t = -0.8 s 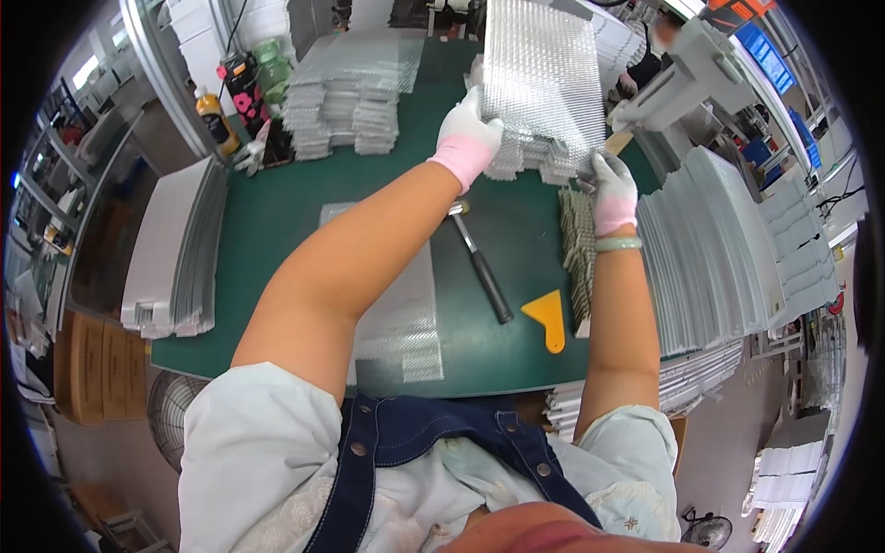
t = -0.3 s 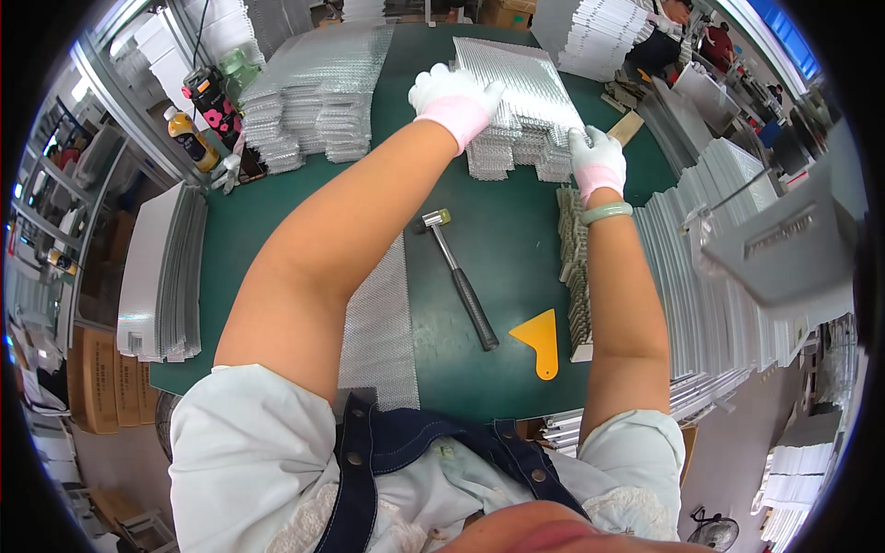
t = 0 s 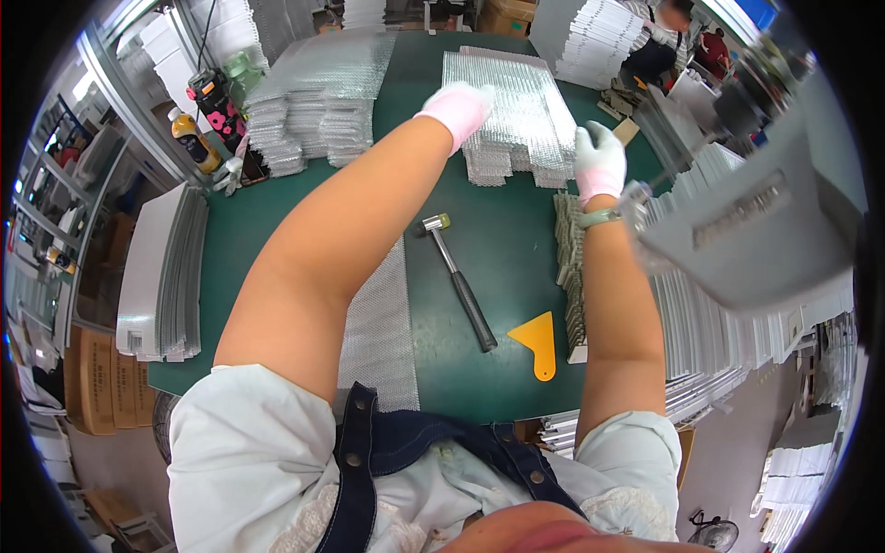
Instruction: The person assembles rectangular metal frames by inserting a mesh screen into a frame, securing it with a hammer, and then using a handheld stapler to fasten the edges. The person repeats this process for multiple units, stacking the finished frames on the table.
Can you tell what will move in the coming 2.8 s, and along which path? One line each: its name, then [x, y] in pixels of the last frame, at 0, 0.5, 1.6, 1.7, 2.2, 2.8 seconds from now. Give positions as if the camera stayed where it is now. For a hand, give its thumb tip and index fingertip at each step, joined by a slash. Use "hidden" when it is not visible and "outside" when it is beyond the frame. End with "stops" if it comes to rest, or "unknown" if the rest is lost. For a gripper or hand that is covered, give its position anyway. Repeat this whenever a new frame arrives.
silver metal mesh sheet: [506, 100] [518, 90] [350, 348] [351, 345] stops
left hand: [489, 88]/[466, 99] [493, 94]/[471, 84] [321, 364]/[281, 332] [321, 361]/[283, 329] [318, 351]/[294, 325] [315, 363]/[290, 334]
right hand: [577, 130]/[590, 121] [550, 130]/[558, 127] [386, 360]/[438, 313] [385, 359]/[437, 313] [397, 355]/[438, 320] [399, 357]/[434, 318]

